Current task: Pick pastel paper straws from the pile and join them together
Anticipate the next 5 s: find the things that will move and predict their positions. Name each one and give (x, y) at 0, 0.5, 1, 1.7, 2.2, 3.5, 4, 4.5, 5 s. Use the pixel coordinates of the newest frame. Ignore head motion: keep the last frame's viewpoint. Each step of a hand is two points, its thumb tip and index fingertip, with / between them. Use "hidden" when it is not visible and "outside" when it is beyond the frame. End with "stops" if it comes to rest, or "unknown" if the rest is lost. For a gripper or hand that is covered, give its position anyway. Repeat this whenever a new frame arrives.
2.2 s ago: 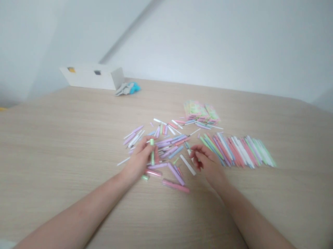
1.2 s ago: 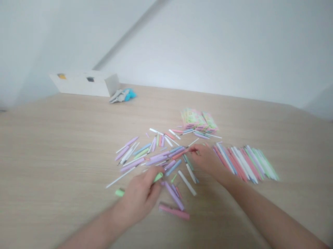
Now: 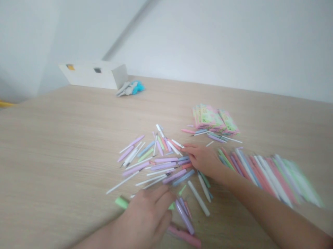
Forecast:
light green pen body with clip: (171, 206) (173, 207) (174, 210) (177, 215) (178, 217) (181, 219) stops
left hand: (166, 208)/(177, 204) (168, 208)/(178, 206) (169, 212)/(175, 212) (173, 220)/(178, 220) (174, 220)/(183, 215) (176, 223)/(181, 218) stops
right hand: (190, 153)/(180, 150) (191, 157)/(179, 156) (170, 143)/(167, 137) (176, 149)/(176, 147) (175, 147)/(175, 146) (169, 152)/(166, 151) (173, 158)/(171, 154) (183, 146)/(179, 142) (180, 157)/(175, 157)

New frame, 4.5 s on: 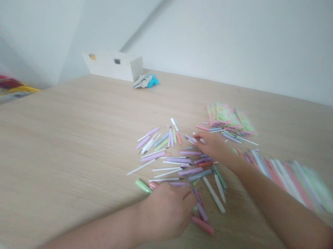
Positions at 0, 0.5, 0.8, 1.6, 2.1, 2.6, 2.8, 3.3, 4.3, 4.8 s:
lilac pen barrel: (178, 160) (178, 160) (178, 160) (178, 160) (181, 152) (184, 155) (183, 158) (185, 163) stops
left hand: (191, 212)/(197, 208) (190, 212)/(198, 209) (191, 213)/(198, 209) (190, 212)/(195, 210) (192, 215)/(196, 210) (193, 217)/(197, 212) (191, 217)/(197, 213) (192, 219)/(196, 214) (195, 222)/(198, 219) (200, 228)/(204, 228)
right hand: (197, 142)/(193, 138) (194, 152)/(189, 151) (194, 150)/(190, 149) (194, 154)/(191, 156) (187, 156)/(185, 152) (198, 156)/(194, 154) (195, 159)/(190, 157) (196, 151)/(191, 151) (195, 154)/(194, 157) (180, 163)/(175, 166)

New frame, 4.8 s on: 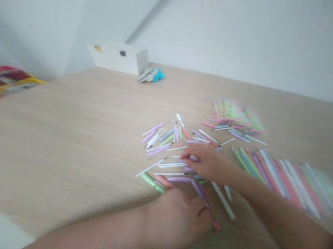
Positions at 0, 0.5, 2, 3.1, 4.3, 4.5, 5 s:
light green pen body with clip: hidden hidden (179, 165) (176, 163) (171, 156) hidden hidden
left hand: (207, 225)/(210, 224) outside/(209, 247) (178, 167)/(179, 162) (177, 163)/(175, 163) (162, 157)/(168, 151) (163, 161)/(172, 153) (170, 172)/(180, 157)
right hand: (186, 160)/(181, 162) (166, 186)/(167, 186) (193, 155)/(188, 152) (197, 164)/(197, 169) (194, 134)/(188, 133) (186, 134)/(177, 132) (189, 140)/(180, 136)

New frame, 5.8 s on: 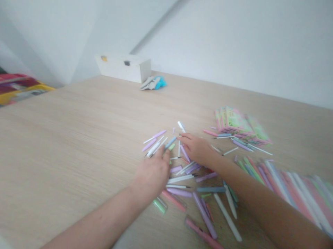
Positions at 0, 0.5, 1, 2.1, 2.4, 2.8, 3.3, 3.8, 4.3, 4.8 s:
light green pen body with clip: hidden hidden hidden (188, 195) (202, 206) (192, 194) (191, 191) (190, 190) (192, 193) (192, 194)
small green pen tip: hidden hidden hidden hidden hidden hidden (234, 221) (231, 210) (227, 209) (223, 211)
light blue pen barrel: (170, 143) (171, 146) (172, 147) (177, 152) stops
left hand: (166, 163)/(169, 150) (169, 168)/(174, 155) (169, 170)/(175, 157) (198, 197)/(207, 191) (227, 214)/(228, 204) (214, 201)/(212, 196) (213, 198)/(209, 191) (214, 198)/(208, 190) (215, 202)/(211, 195) (215, 203)/(211, 195)
right hand: (184, 145)/(177, 138) (179, 129)/(173, 126) (179, 132)/(176, 132) (226, 207)/(218, 196) (235, 213)/(228, 207) (246, 226)/(240, 215) (235, 207)/(227, 200) (225, 214)/(222, 198) (229, 214)/(219, 201) (230, 219)/(222, 211)

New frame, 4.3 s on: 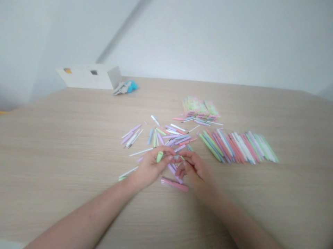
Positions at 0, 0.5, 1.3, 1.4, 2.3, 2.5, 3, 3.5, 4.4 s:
light green pen body with clip: (159, 157) (160, 158) (160, 158) (160, 158) (161, 158) (161, 158) (163, 160) (161, 160) (164, 163)
left hand: (174, 156)/(174, 155) (174, 157)/(174, 156) (173, 157)/(174, 156) (173, 157)/(174, 156) (174, 158)/(174, 157) (174, 157)/(174, 157) (173, 160)/(176, 159) (174, 160)/(175, 160) (176, 164)/(177, 157)

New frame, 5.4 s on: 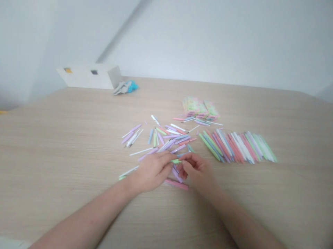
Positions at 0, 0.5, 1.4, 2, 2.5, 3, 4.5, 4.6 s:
light green pen body with clip: (173, 162) (172, 162) (172, 163) (173, 164) (176, 168) (178, 171) (176, 167) (175, 164)
white pen refill with dark tip: hidden hidden hidden hidden hidden (161, 149) (178, 146) (185, 152)
left hand: (171, 164)/(178, 160) (172, 164)/(174, 162) (172, 166)/(174, 163) (173, 166)/(176, 164) (173, 170)/(180, 167) (174, 173)/(181, 170) (174, 170)/(182, 165) (174, 167)/(182, 161)
right hand: (181, 162)/(180, 162) (180, 161)/(182, 161) (180, 162)/(179, 162) (181, 162)/(179, 161) (170, 144)/(164, 145) (163, 148)/(160, 149) (177, 144)/(175, 141) (183, 147)/(180, 141)

